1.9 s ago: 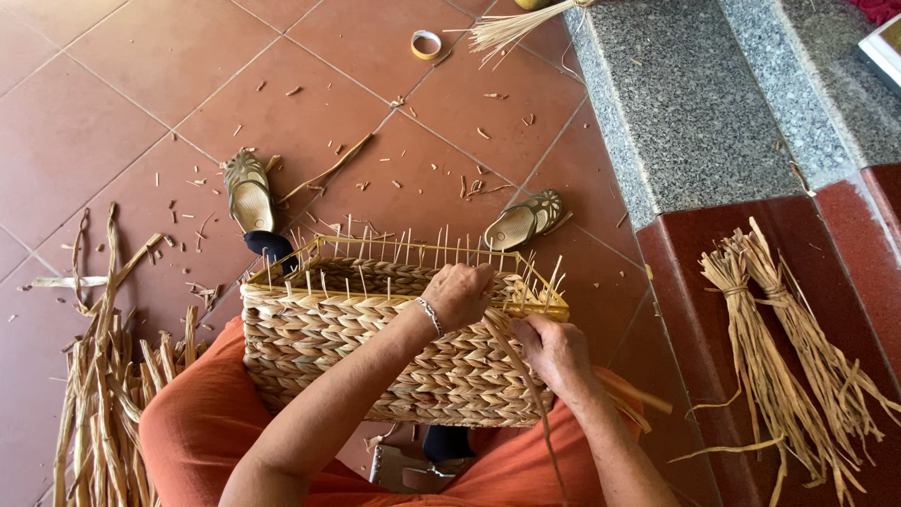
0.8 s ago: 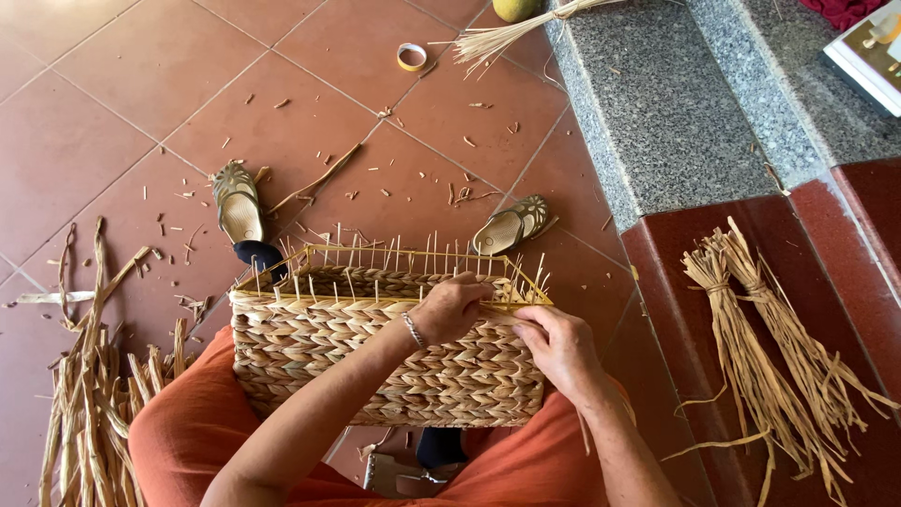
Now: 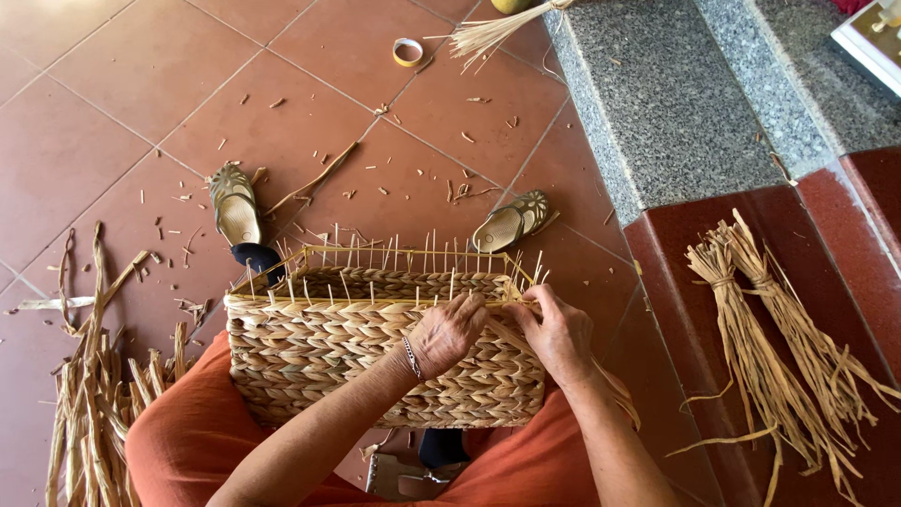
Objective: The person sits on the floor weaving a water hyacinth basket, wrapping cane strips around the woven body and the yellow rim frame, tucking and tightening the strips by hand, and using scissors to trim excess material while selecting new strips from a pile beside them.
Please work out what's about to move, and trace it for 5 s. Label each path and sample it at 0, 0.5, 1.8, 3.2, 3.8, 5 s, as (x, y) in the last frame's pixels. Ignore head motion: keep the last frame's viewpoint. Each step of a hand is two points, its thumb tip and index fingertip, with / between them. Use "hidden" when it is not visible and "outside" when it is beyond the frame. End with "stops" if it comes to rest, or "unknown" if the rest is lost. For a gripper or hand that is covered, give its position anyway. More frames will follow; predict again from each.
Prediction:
water hyacinth weaving strip: (507, 315) (531, 327) (530, 313) (537, 329) (552, 311) (545, 319)
left hand: (471, 328)/(483, 309) (486, 293)/(494, 275) (502, 308)/(505, 293) (502, 300)/(522, 290) (536, 330)/(528, 307) (523, 294)/(518, 287)
right hand: (510, 307)/(527, 306) (544, 327)/(555, 326) (541, 302)/(548, 298) (549, 350)/(552, 332) (575, 302)/(577, 297) (557, 319)/(565, 312)

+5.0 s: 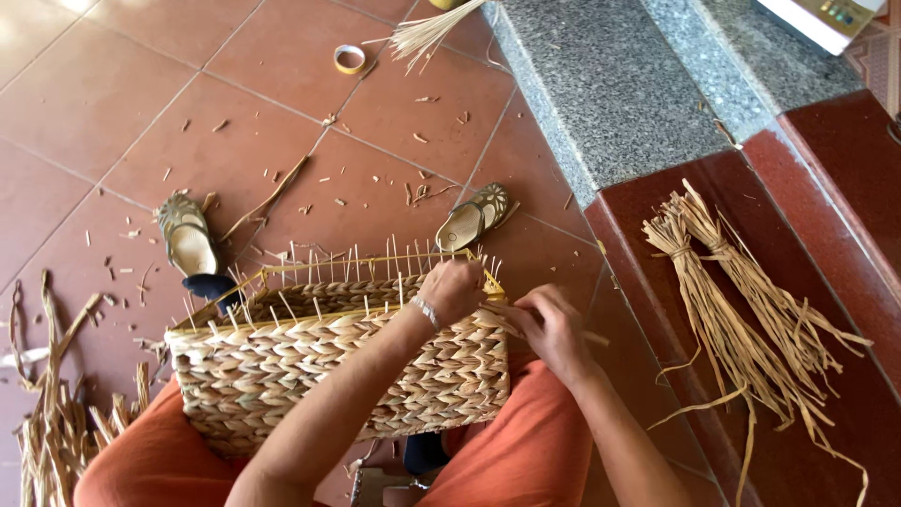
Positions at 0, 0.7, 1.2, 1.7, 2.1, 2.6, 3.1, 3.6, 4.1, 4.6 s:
water hyacinth weaving strip: (504, 313) (588, 344) (491, 285) (499, 249) (496, 276) (468, 301) (449, 286) (483, 310) (493, 304) (502, 310)
left hand: (482, 290)/(476, 283) (484, 306)/(488, 297) (481, 315)/(484, 307) (458, 279)/(473, 276) (471, 313)/(493, 308) (455, 293)/(445, 282) (400, 268)/(413, 251) (477, 299)/(480, 298) (482, 304)/(487, 298) (491, 301)/(495, 296)
right hand: (513, 311)/(520, 304) (695, 368)/(712, 362) (505, 315)/(507, 304) (494, 327)/(497, 319) (497, 323)/(497, 314) (505, 327)/(502, 316) (488, 331)/(499, 323) (485, 323)/(503, 311) (512, 305)/(504, 298) (509, 309)/(506, 302)

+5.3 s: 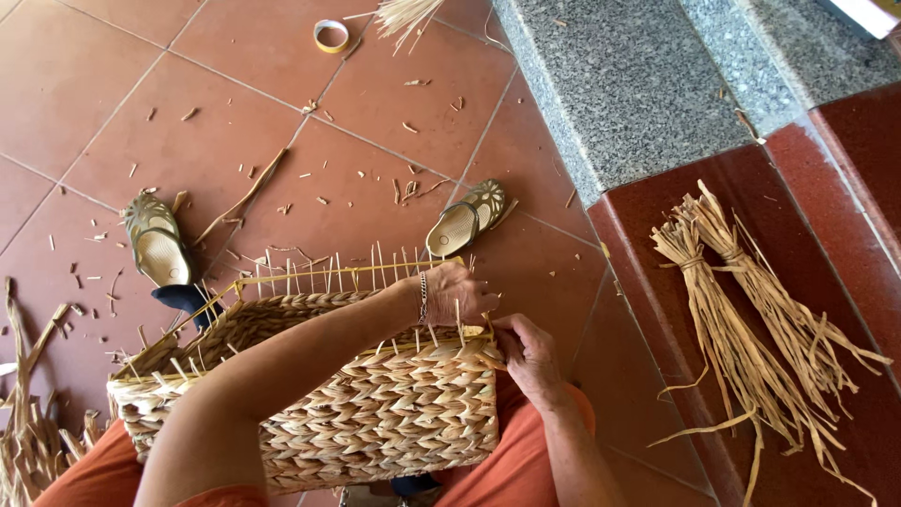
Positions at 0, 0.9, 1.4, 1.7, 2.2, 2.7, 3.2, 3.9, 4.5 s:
woven water hyacinth basket: (308, 380) (307, 382) (307, 381) (310, 385) (308, 394) (314, 391) (310, 398) (344, 379) (319, 382)
water hyacinth weaving strip: (487, 330) (488, 334) (490, 317) (494, 324) (507, 332) (516, 325) (556, 332) (508, 336) (498, 311)
left hand: (470, 312)/(486, 293) (489, 318)/(486, 306) (477, 308)/(477, 297) (413, 283)/(409, 278) (313, 355)/(299, 343) (320, 338)/(301, 341) (434, 381)/(445, 370) (504, 325)/(498, 322) (500, 312)/(481, 322)
right hand: (497, 330)/(493, 322) (501, 329)/(493, 312) (504, 327)/(500, 322) (512, 334)/(515, 330) (525, 335)/(536, 338) (536, 328)/(560, 336) (616, 339)/(646, 351) (522, 350)/(516, 340) (501, 305)/(498, 312)

